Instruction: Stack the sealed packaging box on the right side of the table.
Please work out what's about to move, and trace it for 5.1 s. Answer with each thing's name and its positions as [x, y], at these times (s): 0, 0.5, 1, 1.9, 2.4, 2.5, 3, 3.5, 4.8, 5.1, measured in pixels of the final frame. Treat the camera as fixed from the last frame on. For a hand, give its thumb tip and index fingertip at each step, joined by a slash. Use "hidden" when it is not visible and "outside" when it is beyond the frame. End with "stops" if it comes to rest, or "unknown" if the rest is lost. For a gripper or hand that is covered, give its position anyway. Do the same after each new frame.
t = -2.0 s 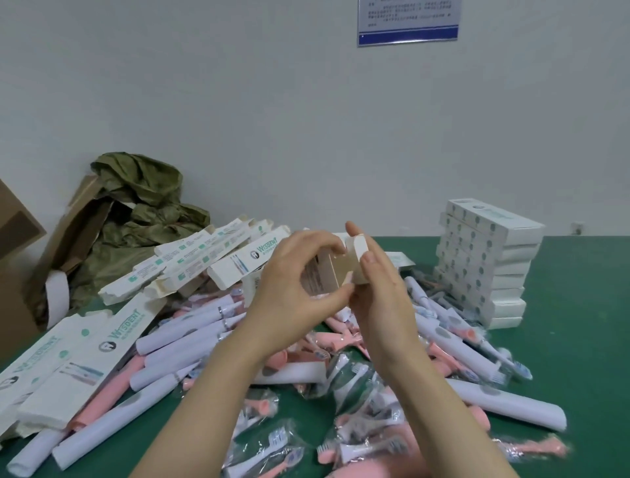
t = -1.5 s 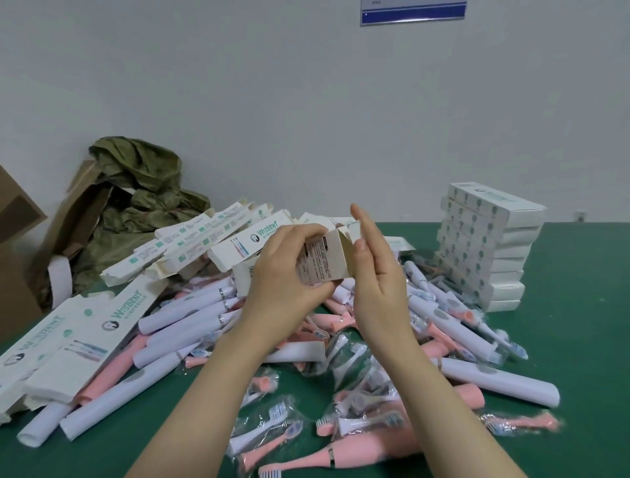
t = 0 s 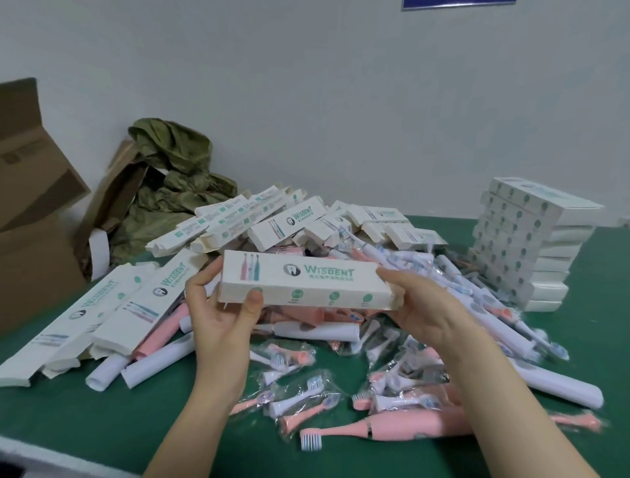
white Wisdent packaging box: [307, 281] [278, 287] [309, 295] [241, 261] [271, 262] [285, 259] [236, 312] [283, 298] [277, 305] [274, 307]
white electric toothbrush: [307, 331] hidden hidden [318, 332] [348, 300] [378, 284] [441, 231] [358, 259] hidden hidden
white brush head in clear wrapper: hidden hidden hidden hidden hidden hidden hidden hidden [359, 249] [356, 232]
left hand: [260, 290]/[228, 264] [342, 271]/[353, 264] [374, 304]/[372, 259] [257, 219]/[246, 191] [296, 242]/[287, 213] [316, 246]/[309, 214] [322, 284]/[311, 256] [356, 285]/[331, 235] [341, 289]/[317, 242] [341, 287]/[312, 240]
right hand: [373, 269]/[364, 273] [363, 247]/[361, 244] [362, 252]/[362, 248] [341, 325]/[338, 317] [380, 277]/[381, 266] [408, 254]/[411, 242] [496, 215]/[509, 207] [384, 233]/[402, 217] [359, 256]/[368, 266] [365, 220]/[377, 209]

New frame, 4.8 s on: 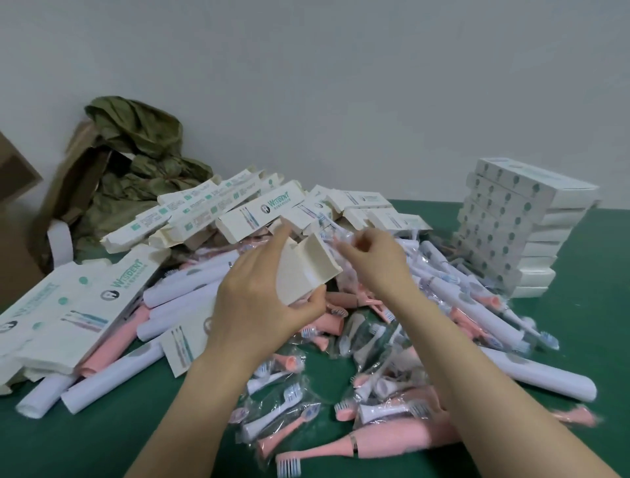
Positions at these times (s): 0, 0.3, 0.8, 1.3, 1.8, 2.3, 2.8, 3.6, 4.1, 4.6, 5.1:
white Wisdent packaging box: [246, 307] [242, 310] [236, 303] [232, 311] [232, 312] [219, 301] [204, 265] [236, 309] [235, 311] [237, 311] [251, 296]
white brush head in clear wrapper: [340, 237] [335, 220] [313, 236] hidden hidden hidden hidden hidden hidden hidden hidden
white brush head in clear wrapper: hidden hidden hidden hidden hidden hidden [288, 274] [345, 224] [326, 241] [310, 249] hidden
left hand: [320, 285]/[292, 231] [319, 283]/[285, 229] [312, 277]/[277, 227] [308, 290]/[275, 239] [317, 303]/[282, 242] [289, 274]/[238, 220] [252, 239]/[191, 192] [314, 290]/[286, 235] [317, 291]/[289, 242] [315, 293]/[285, 241] [319, 284]/[276, 220]
right hand: [340, 244]/[350, 256] [345, 205]/[358, 192] [307, 243]/[310, 227] [289, 265]/[273, 275] [400, 291]/[385, 275] [398, 280]/[375, 271] [290, 266]/[287, 267] [331, 233]/[344, 223] [319, 245]/[323, 239] [312, 250]/[315, 241] [324, 254]/[318, 238]

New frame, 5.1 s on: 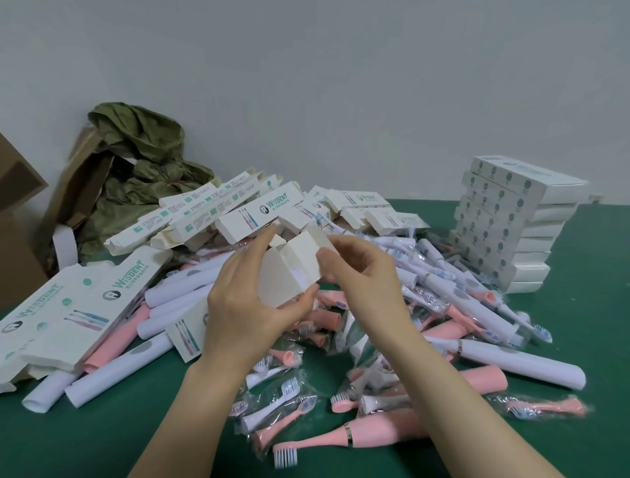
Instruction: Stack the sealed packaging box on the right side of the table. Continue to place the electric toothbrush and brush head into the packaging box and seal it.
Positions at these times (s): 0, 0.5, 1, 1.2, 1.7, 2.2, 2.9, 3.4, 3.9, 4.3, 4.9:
white Wisdent packaging box: [251, 294] [264, 290] [261, 298] [259, 296] [254, 299] [314, 246] [533, 157] [537, 162] stops
white Wisdent packaging box: [209, 210] [209, 210] [209, 210] [209, 210] [209, 210] [209, 210] [209, 210] [209, 210] [221, 197] [230, 199] [328, 231]
left hand: [315, 282]/[274, 220] [322, 270]/[305, 238] [331, 286]/[303, 227] [318, 285]/[291, 245] [307, 280]/[290, 250] [329, 272]/[337, 207] [332, 296]/[337, 289] [333, 301]/[336, 297] [223, 224]/[220, 195] [211, 214]/[209, 209] [271, 255]/[294, 223]
right hand: [321, 253]/[315, 237] [332, 246]/[324, 233] [338, 248]/[329, 229] [327, 253]/[322, 230] [311, 271]/[307, 236] [365, 259]/[355, 209] [535, 171]/[578, 163] [470, 187]/[495, 148] [346, 293]/[350, 284] [346, 285]/[345, 279] [372, 228]/[360, 227]

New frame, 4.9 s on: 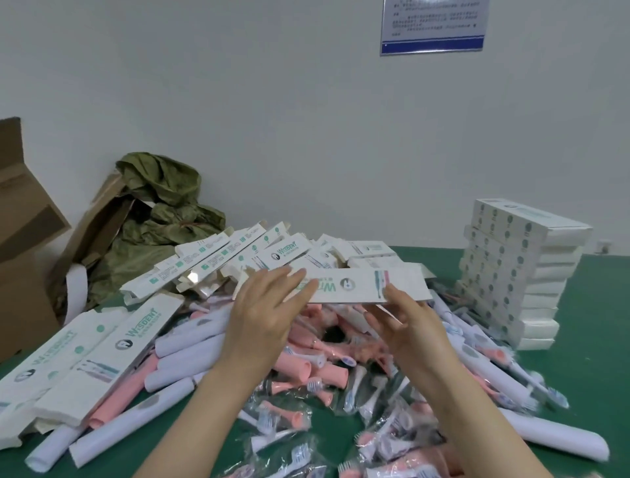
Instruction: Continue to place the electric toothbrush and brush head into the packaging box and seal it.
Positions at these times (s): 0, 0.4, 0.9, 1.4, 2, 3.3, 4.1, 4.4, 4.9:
white Wisdent packaging box: [340, 286] [334, 284] [328, 301] [333, 223] [332, 266] [339, 295] [304, 265] [313, 299] [293, 311]
left hand: [284, 308]/[308, 278] [299, 310]/[285, 261] [308, 283]/[322, 280] [360, 261]/[328, 222] [360, 276]/[353, 244] [362, 307]/[339, 254] [336, 282]/[301, 247] [275, 311]/[257, 264] [350, 328]/[353, 265]
right hand: [381, 285]/[370, 283] [388, 299]/[379, 293] [353, 243]/[340, 237] [342, 202]/[326, 198] [350, 261]/[328, 245] [370, 289]/[359, 242] [398, 273]/[389, 245] [386, 281]/[373, 283] [377, 272]/[356, 268]

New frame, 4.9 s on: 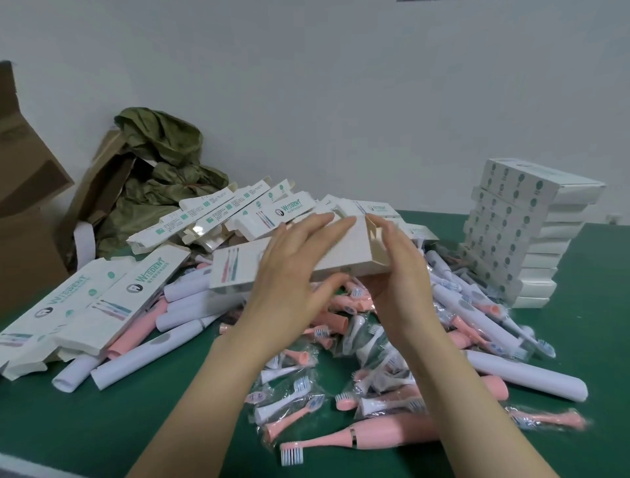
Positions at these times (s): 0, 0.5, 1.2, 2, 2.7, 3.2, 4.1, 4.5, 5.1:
white Wisdent packaging box: [295, 256] [314, 260] [294, 272] [283, 305] [258, 303] [261, 304] [277, 303] stops
white electric toothbrush: [472, 317] [472, 317] [472, 317] [440, 274] [404, 286] [346, 257] hidden hidden hidden
white brush head in clear wrapper: hidden hidden hidden hidden hidden hidden hidden [490, 318] [456, 292]
left hand: [351, 274]/[357, 211] [371, 215]/[367, 233] [353, 258]/[344, 210] [352, 285]/[344, 242] [336, 285]/[319, 242] [332, 287]/[309, 235] [353, 294]/[326, 240] [352, 301]/[328, 245] [352, 302]/[330, 248]
right hand: [379, 222]/[359, 218] [380, 226]/[366, 234] [387, 228]/[362, 242] [415, 276]/[426, 277] [411, 295]/[407, 287] [349, 246]/[375, 226] [502, 337]/[508, 338] [480, 337]/[485, 309] [459, 303]/[457, 279]

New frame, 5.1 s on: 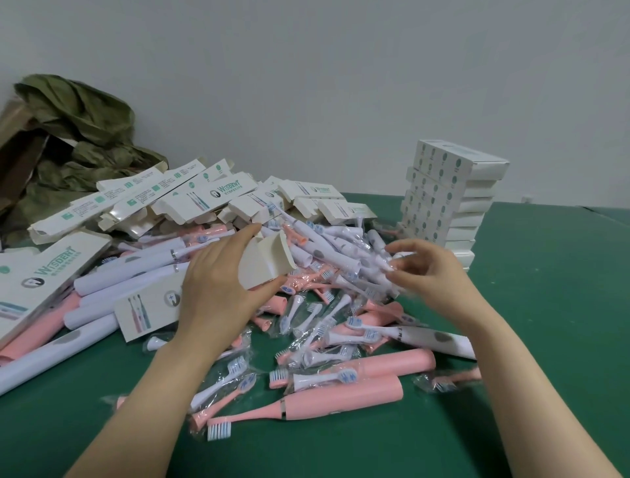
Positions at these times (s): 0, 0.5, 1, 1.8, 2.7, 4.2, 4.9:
white Wisdent packaging box: [202, 289] [200, 290] [191, 283] [185, 290] [195, 287] [188, 287] [197, 287]
white brush head in clear wrapper: [382, 264] [277, 242] [255, 225] hidden hidden hidden hidden
white brush head in clear wrapper: hidden hidden hidden hidden [338, 305] [256, 277] [287, 240]
left hand: [282, 280]/[257, 226] [281, 281]/[257, 226] [276, 263]/[234, 208] [236, 247]/[237, 215] [277, 274]/[248, 221] [273, 274]/[245, 220] [284, 274]/[250, 223]
right hand: [385, 274]/[383, 252] [285, 244]/[275, 238] [239, 228]/[235, 203] [241, 231]/[239, 265] [344, 277]/[352, 286] [267, 276]/[258, 271] [304, 232]/[289, 234]

